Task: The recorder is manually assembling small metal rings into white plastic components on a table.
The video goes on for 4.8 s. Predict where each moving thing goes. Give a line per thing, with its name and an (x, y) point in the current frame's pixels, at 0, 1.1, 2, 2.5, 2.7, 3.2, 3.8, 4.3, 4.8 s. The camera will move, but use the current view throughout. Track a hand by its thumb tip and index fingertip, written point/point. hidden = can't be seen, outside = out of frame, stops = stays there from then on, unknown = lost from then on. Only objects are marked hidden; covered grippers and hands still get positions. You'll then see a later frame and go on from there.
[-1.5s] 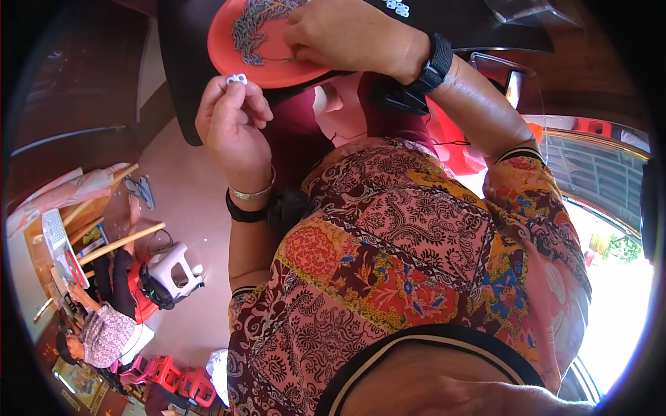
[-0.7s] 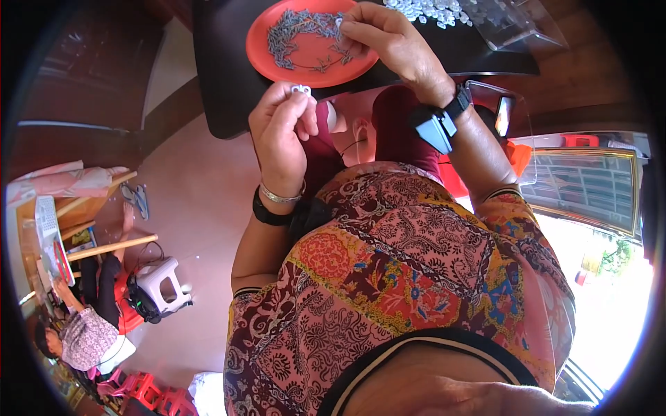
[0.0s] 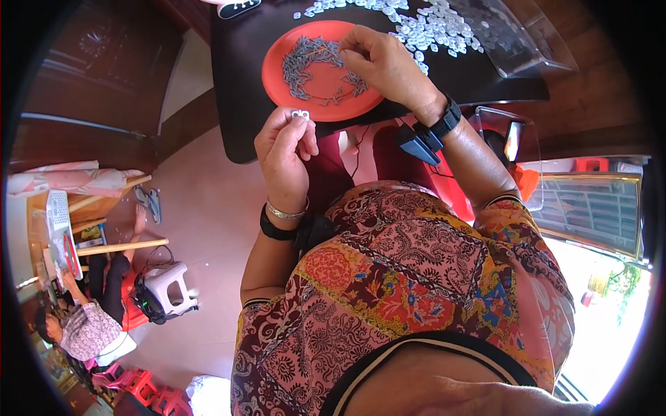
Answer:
white plastic two-hole base: (301, 114) (334, 115) (337, 119) stops
left hand: (296, 117)/(308, 126) (331, 118)/(335, 131) (331, 123)/(337, 137) stops
right hand: (343, 56)/(345, 50) (341, 98)/(339, 85) (339, 107)/(339, 99) (342, 105)/(340, 97) stops

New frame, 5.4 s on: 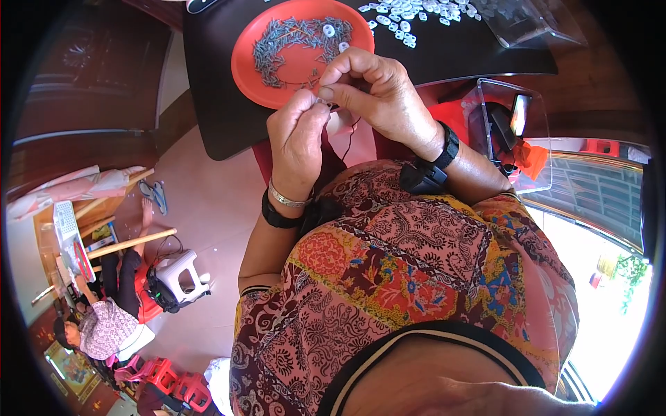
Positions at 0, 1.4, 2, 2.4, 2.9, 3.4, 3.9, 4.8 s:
white plastic two-hole base: (324, 103) (263, 8) (280, 19) (287, 21) (268, 14) (263, 11) (290, 18) (294, 20)
white oval plastic cap: (329, 30) (329, 30) (329, 30) (329, 30) (329, 30) (335, 37) outside outside
small metal pin: hidden (271, 0) (271, 2) (270, 4) (270, 6) (263, 3) (292, 11) (296, 13)
left hand: (321, 104)/(329, 117) (258, 11)/(271, 20) (275, 22)/(286, 35) (282, 24)/(290, 39) (267, 17)/(276, 29) (262, 12)/(271, 25) (284, 19)/(291, 35) (289, 22)/(295, 38)
right hand: (327, 90)/(326, 85) outside (283, 1)/(286, 15) (285, 8)/(293, 19) outside/(312, 1) (341, 42)/(336, 37) (307, 1)/outside outside

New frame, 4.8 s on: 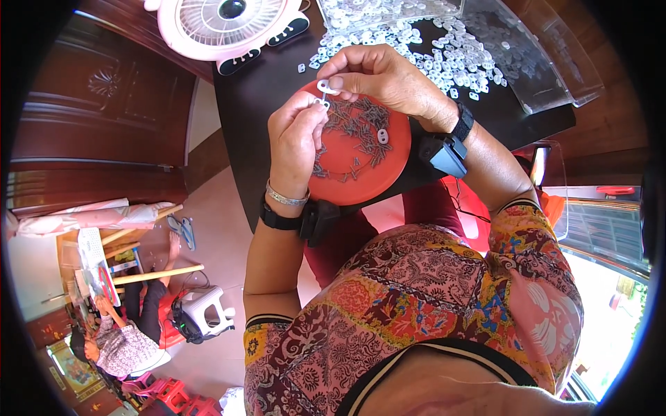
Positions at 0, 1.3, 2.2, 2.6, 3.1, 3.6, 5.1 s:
white oval plastic cap: (328, 86) (320, 95) (320, 99) (326, 104) (328, 101) (330, 98) hidden
left hand: (319, 106)/(324, 120) (318, 102)/(327, 114) (304, 97)/(325, 105) (312, 97)/(330, 101) (315, 101)/(335, 109) (316, 95)/(330, 101) (312, 80)/(324, 92)
right hand: (331, 83)/(322, 80) (327, 96)/(319, 91) (328, 115)/(316, 93) (327, 119)/(317, 96) (332, 117)/(326, 101) (329, 114)/(323, 86) (411, 80)/(408, 75)

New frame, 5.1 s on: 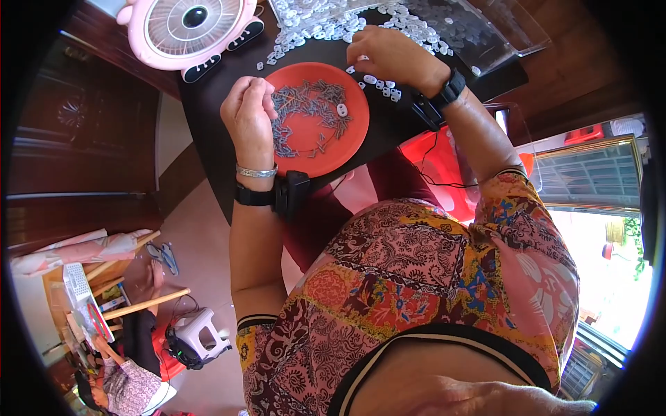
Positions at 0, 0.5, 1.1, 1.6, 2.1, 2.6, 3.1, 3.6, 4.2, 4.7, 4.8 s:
white plastic two-hole base: hidden hidden (271, 77) (263, 82) (250, 84) (254, 86) (258, 88) (265, 85) (267, 87) (273, 89) (273, 89)
left hand: (259, 78)/(272, 88) (260, 79)/(272, 88) (275, 79)/(287, 84) (265, 85)/(276, 91) (253, 87)/(259, 91) unknown
right hand: (359, 66)/(356, 61) (363, 81)/(364, 79) (278, 72)/(271, 69) (278, 80)/(274, 76) (303, 119)/(299, 115) (308, 117)/(304, 112) (286, 100)/(281, 93) (270, 72)/(269, 76) (269, 66)/(270, 74) (268, 77)/(273, 84) (268, 79)/(274, 86)

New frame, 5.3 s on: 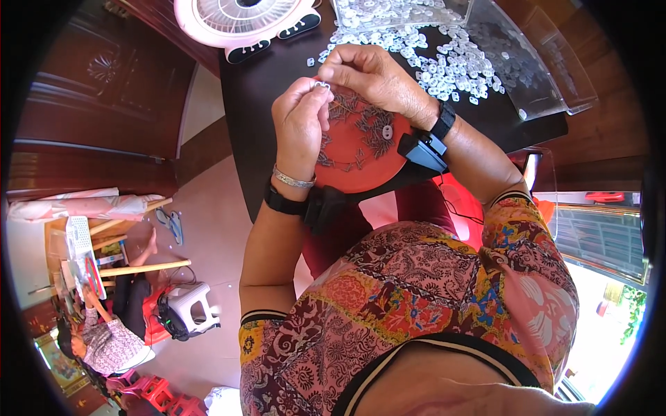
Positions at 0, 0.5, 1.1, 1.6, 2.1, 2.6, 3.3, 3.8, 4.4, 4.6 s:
white oval plastic cap: (387, 132) (387, 132) (383, 130) (336, 61) (340, 71) (339, 75) (332, 79) (332, 86) hidden hidden
small metal pin: hidden (319, 72) (323, 69) (321, 73) (328, 79) (330, 82) hidden hidden hidden hidden
right hand: (325, 70)/(326, 78) (342, 69)/(342, 66) (387, 130)/(384, 119) (344, 61)/(334, 57) (342, 72)/(334, 69) (341, 75)/(334, 70) (335, 95)/(327, 78) (330, 100)/(324, 80) (332, 102)/(325, 87) (334, 100)/(328, 86)

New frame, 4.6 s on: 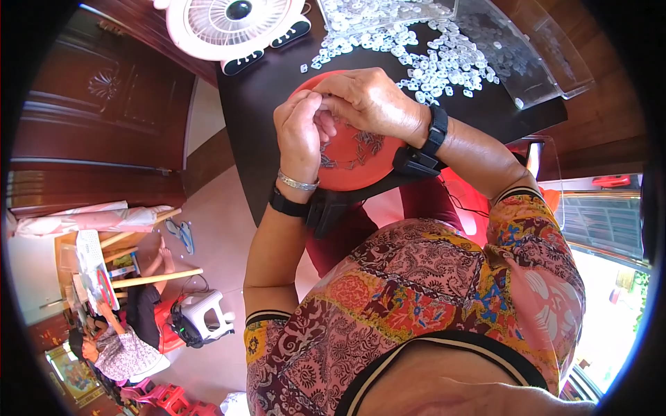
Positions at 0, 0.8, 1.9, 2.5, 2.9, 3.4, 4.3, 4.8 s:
white plastic two-hole base: hidden hidden (324, 90) (307, 86) (311, 86) (315, 88) stops
left hand: (312, 93)/(331, 105) (302, 85)/(319, 95) (316, 83)/(330, 88) (308, 89)/(316, 94) (310, 88)/(320, 95) (313, 90)/(325, 99) (320, 92)/(335, 101) (320, 92)/(335, 100)
right hand: (325, 105)/(318, 92) outside (327, 85)/(330, 81) (351, 123)/(344, 118) (350, 119)/(343, 112) (330, 84)/(319, 79) (328, 67)/(326, 74) (326, 72)/(325, 79)

